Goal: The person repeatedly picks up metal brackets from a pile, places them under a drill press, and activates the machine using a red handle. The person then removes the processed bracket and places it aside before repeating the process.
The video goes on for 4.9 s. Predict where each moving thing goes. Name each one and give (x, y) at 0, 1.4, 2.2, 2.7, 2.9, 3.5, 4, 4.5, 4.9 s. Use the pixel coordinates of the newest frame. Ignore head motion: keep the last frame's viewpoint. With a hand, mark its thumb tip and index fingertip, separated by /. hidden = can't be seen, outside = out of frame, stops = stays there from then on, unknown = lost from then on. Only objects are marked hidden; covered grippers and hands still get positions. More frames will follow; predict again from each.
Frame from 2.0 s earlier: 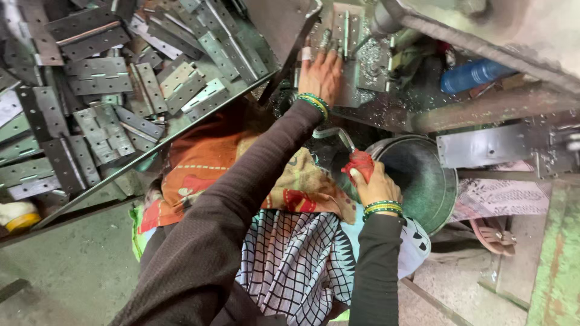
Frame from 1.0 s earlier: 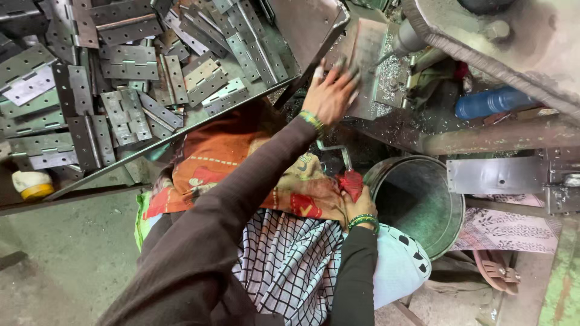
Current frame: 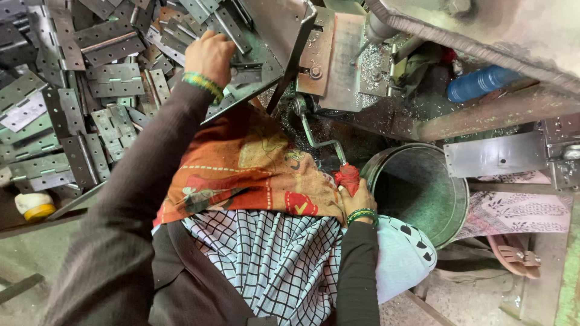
red-handled drill press lever: (347, 177) (355, 179) (359, 177) (353, 179) (368, 170) (366, 173) (357, 178) (353, 176) (351, 176)
steel hinge bracket: (237, 74) (343, 75) (344, 73) (349, 67) (349, 59) (350, 52) (353, 43) (347, 108) (353, 74)
left hand: (224, 53)/(232, 52) (347, 105)/(344, 75) (344, 99)/(342, 72) (346, 93)/(345, 72) (345, 84)/(344, 68) (342, 73)/(346, 58) (357, 64)/(351, 36) (334, 122)/(343, 105) (354, 91)/(350, 70)
right hand: (340, 188)/(358, 181) (347, 186)/(366, 180) (351, 180)/(374, 172) (343, 184)/(364, 177) (358, 179)/(381, 175) (357, 181)/(381, 176) (349, 181)/(371, 177) (342, 183)/(365, 175) (341, 184)/(361, 178)

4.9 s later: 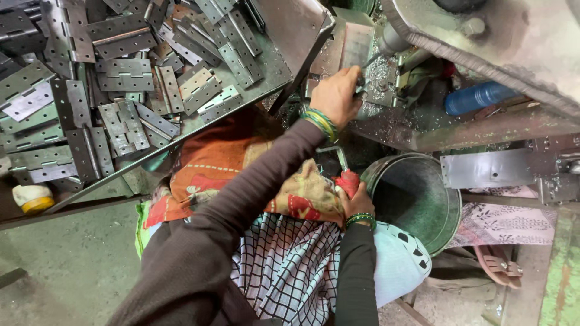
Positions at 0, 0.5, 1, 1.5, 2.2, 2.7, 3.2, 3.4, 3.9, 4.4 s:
red-handled drill press lever: (348, 182) (349, 184) (350, 184) (358, 183) (350, 183) (363, 179) (367, 177) (351, 184) (364, 178) (363, 178)
steel hinge bracket: (359, 83) (343, 94) (350, 83) (351, 83) (354, 74) (353, 65) (357, 60) (358, 55) stops
left hand: (358, 99)/(355, 79) (346, 120)/(345, 89) (350, 108)/(349, 81) (343, 112)/(346, 87) (353, 97)/(352, 73) (345, 86)/(349, 69) (347, 81)/(351, 66) (350, 75)/(353, 62) (344, 78)/(350, 59) (339, 88)/(347, 64)
right hand: (338, 190)/(358, 184) (339, 189)/(361, 182) (340, 186)/(363, 183) (348, 189)/(369, 183) (343, 185)/(366, 182) (355, 187)/(377, 185) (361, 186)/(382, 184) (344, 184)/(366, 183) (354, 185)/(376, 184) (355, 185)/(375, 181)

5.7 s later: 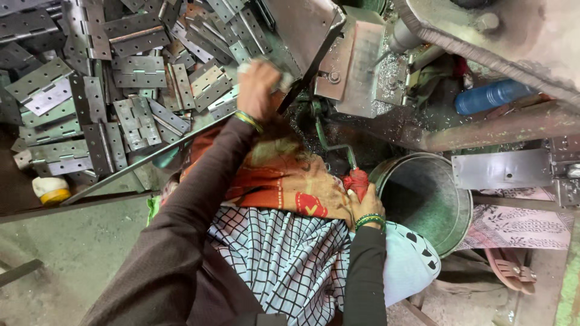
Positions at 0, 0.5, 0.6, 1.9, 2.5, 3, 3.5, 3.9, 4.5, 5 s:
red-handled drill press lever: (357, 182) (357, 183) (357, 184) (357, 186) (361, 184) (369, 180) (373, 176) (359, 183) stops
steel hinge bracket: (245, 54) (252, 60) (254, 63) (354, 97) (358, 79) (357, 81) (357, 81) (358, 79) (361, 71) (361, 69)
left hand: (289, 81)/(281, 75) (255, 60)/(250, 46) (260, 68)/(249, 50) (365, 132)/(368, 104) (358, 99)/(355, 77) (354, 110)/(354, 90) (353, 110)/(355, 87) (353, 107)/(357, 84) (364, 97)/(362, 73) (357, 94)/(358, 75)
right hand: (350, 192)/(368, 189) (351, 194)/(368, 190) (350, 193)/(368, 189) (351, 195)/(369, 189) (352, 188)/(374, 178) (359, 186)/(383, 185) (366, 182)/(387, 180) (350, 187)/(372, 183) (351, 184)/(373, 181) (346, 187)/(371, 181)

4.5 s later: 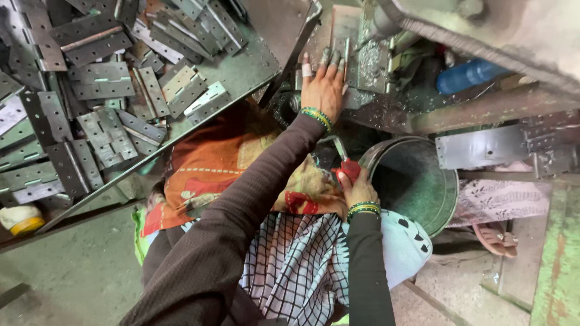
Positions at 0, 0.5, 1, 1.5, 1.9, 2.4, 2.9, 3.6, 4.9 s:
red-handled drill press lever: (349, 171) (346, 171) (355, 168) (362, 164) (347, 173) (344, 171) (344, 169) (367, 160) (362, 164)
steel hinge bracket: (343, 60) (342, 58) (342, 49) (344, 40) (344, 37) (344, 96) (357, 73) (340, 70) (344, 60)
left hand: (346, 85)/(342, 59) (339, 82)/(338, 62) (334, 70)/(338, 48) (338, 62)/(341, 44) (342, 53)/(341, 30) (329, 113)/(339, 93) (354, 81)/(351, 67) (343, 100)/(339, 73) (344, 86)/(340, 65)
right hand: (340, 173)/(362, 168) (336, 176)/(360, 168) (345, 174)/(367, 166) (355, 173)/(377, 169) (341, 178)/(361, 169) (335, 178)/(356, 172) (334, 176)/(356, 168) (361, 168)/(382, 163) (353, 170)/(374, 164)

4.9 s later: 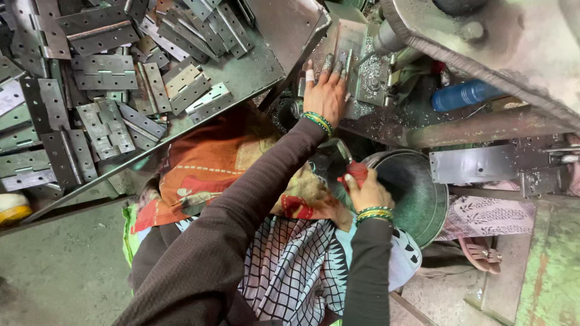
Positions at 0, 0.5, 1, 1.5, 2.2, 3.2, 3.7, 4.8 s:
red-handled drill press lever: (356, 174) (357, 173) (348, 178) (341, 179) stops
steel hinge bracket: (345, 71) (346, 61) (346, 58) (348, 46) (346, 45) hidden hidden hidden
left hand: (343, 96)/(341, 75) (333, 91)/(339, 71) (335, 88)/(339, 70) (341, 83)/(340, 64) (329, 92)/(334, 76) (196, 93)/(182, 61) (192, 82)/(184, 61) (211, 103)/(193, 86)
right hand: (347, 179)/(368, 174) (349, 180)/(370, 175) (337, 182)/(360, 175) (333, 180)/(349, 179) (331, 185)/(352, 180) stops

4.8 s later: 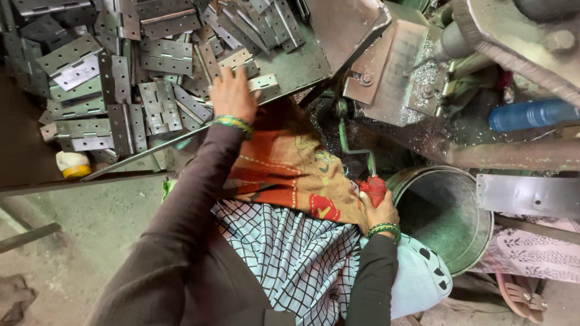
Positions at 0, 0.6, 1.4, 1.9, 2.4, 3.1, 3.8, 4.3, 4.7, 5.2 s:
red-handled drill press lever: (373, 189) (374, 190) (370, 189) (369, 190) (392, 184) (383, 188) (371, 189) (386, 187) (382, 190) (371, 189)
steel hinge bracket: (263, 88) (308, 69) (314, 63) (389, 98) (391, 87) (391, 84) (396, 73) (399, 63) (400, 61) (403, 51)
left hand: (255, 94)/(241, 77) (300, 49)/(275, 35) (300, 69)/(298, 46) (387, 145)/(396, 111) (379, 114)/(381, 102) (378, 112)/(383, 92) (385, 100)/(387, 83) (384, 86)/(391, 66) (384, 86)/(392, 65) (397, 69)/(407, 41)
right hand: (360, 194)/(383, 192) (360, 194)/(384, 192) (358, 194)/(380, 191) (360, 197)/(381, 193) (383, 193)/(406, 191) (368, 192)/(392, 189) (361, 192)/(386, 188) (376, 190)/(399, 189) (370, 193)/(392, 190) (364, 191)/(386, 189)

